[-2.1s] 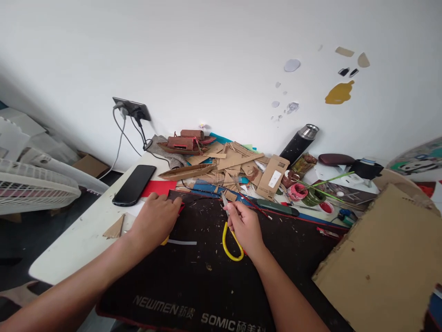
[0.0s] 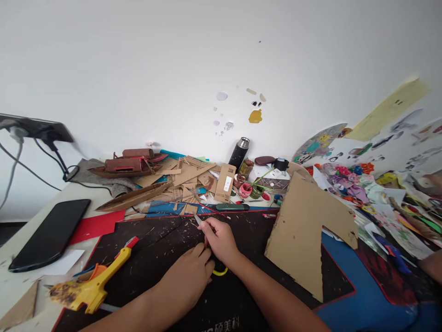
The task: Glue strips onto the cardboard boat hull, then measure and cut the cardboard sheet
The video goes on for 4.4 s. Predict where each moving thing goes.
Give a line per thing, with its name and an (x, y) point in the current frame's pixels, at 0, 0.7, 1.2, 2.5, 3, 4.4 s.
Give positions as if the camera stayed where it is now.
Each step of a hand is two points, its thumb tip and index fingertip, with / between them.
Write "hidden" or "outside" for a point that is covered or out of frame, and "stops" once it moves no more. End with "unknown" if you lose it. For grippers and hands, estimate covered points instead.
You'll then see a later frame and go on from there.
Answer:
large L-shaped cardboard sheet: (307, 221) (307, 221) (307, 221) (350, 219) (261, 125) (192, 143)
left hand: (209, 275)/(213, 266) (207, 271)/(216, 262) (257, 236)/(258, 238) (308, 243)/(301, 240) (213, 193)/(194, 186) (164, 203)/(162, 201)
right hand: (202, 221)/(198, 230) (215, 218)/(211, 229) (269, 235)/(261, 246) (248, 245)/(236, 256) unknown

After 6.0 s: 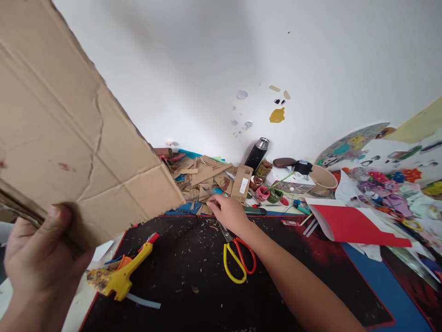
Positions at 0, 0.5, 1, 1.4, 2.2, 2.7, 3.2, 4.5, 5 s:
large L-shaped cardboard sheet: (59, 120) (70, 98) (79, 79) (156, 115) (182, 135) (191, 145) (192, 155) (189, 146) (177, 118)
metal ruler: hidden hidden (213, 207) (232, 211) (230, 203) (201, 249) (192, 290) (236, 207) (212, 221)
right hand: (209, 203)/(208, 202) (208, 196)/(209, 191) (215, 202)/(219, 204) (243, 211)/(247, 219) (243, 227)/(245, 235) (244, 230)/(235, 231) (239, 236)/(232, 236) (226, 236)/(232, 252) (193, 246)/(195, 263)

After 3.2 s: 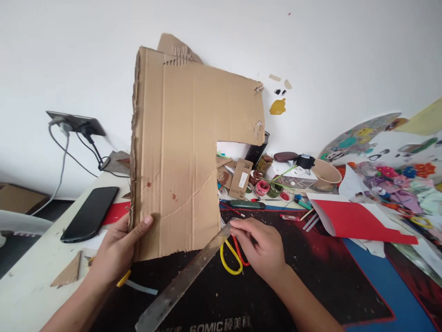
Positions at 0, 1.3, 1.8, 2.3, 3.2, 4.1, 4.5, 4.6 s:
large L-shaped cardboard sheet: (188, 148) (185, 139) (171, 109) (179, 130) (217, 168) (213, 164) stops
metal ruler: (185, 279) (232, 200) (207, 213) (198, 211) (200, 235) (204, 230) stops
left hand: (157, 219)/(153, 209) (162, 220)/(160, 217) (182, 239)/(170, 247) (169, 226)/(160, 217) (172, 234)/(170, 220) (175, 230)/(174, 220) (174, 229)/(171, 217) (175, 229)/(171, 217)
right hand: (234, 228)/(227, 228) (221, 228)/(227, 244) (186, 236)/(190, 253) (182, 248)/(171, 255) (236, 219)/(234, 230) (241, 222)/(244, 242) stops

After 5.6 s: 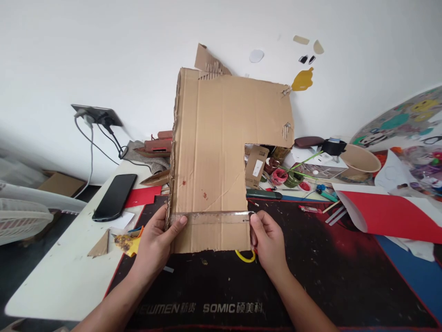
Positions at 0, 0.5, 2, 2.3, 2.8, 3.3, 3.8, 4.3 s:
large L-shaped cardboard sheet: (221, 149) (220, 148) (214, 150) (214, 150) (214, 146) (214, 126) (215, 131) (212, 134)
metal ruler: (214, 218) (215, 217) (210, 216) (210, 216) (209, 211) (209, 191) (210, 195) (208, 197)
left hand: (187, 215)/(184, 204) (187, 215)/(184, 203) (185, 215)/(180, 202) (184, 214)/(180, 200) (182, 210)/(179, 196) (185, 189)/(182, 179) (187, 193)/(180, 184) (183, 195)/(178, 184)
right hand: (253, 213)/(255, 232) (253, 213)/(255, 232) (253, 211)/(247, 225) (252, 210)/(246, 225) (251, 205)/(244, 220) (253, 186)/(243, 199) (252, 191)/(241, 204) (252, 196)/(239, 207)

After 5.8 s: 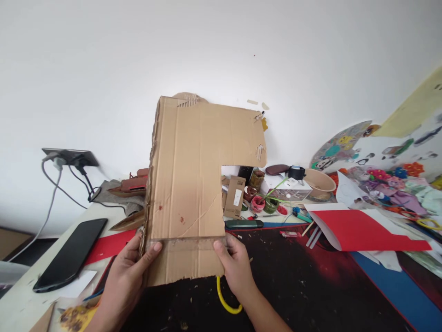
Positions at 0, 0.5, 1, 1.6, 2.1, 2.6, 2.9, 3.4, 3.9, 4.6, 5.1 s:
large L-shaped cardboard sheet: (196, 175) (195, 180) (194, 178) (186, 168) (175, 165) stops
metal ruler: (189, 243) (194, 243) (202, 242) (212, 241) (228, 231) (222, 236) (226, 233) stops
left hand: (163, 240)/(160, 230) (165, 247)/(163, 229) (160, 241)/(160, 228) (157, 236)/(153, 224) (148, 232)/(144, 220) (147, 231)/(145, 220) (147, 230)/(145, 219) (148, 232)/(144, 218) (146, 233)/(141, 221) (144, 231)/(138, 221) (143, 229)/(137, 221)
right hand: (216, 238)/(210, 247) (218, 236)/(209, 247) (228, 231)/(226, 254) (220, 236)/(218, 256) (234, 227)/(224, 240) (228, 230)/(223, 246) (231, 225)/(237, 251) (232, 224)/(238, 252) (232, 225)/(231, 240) stops

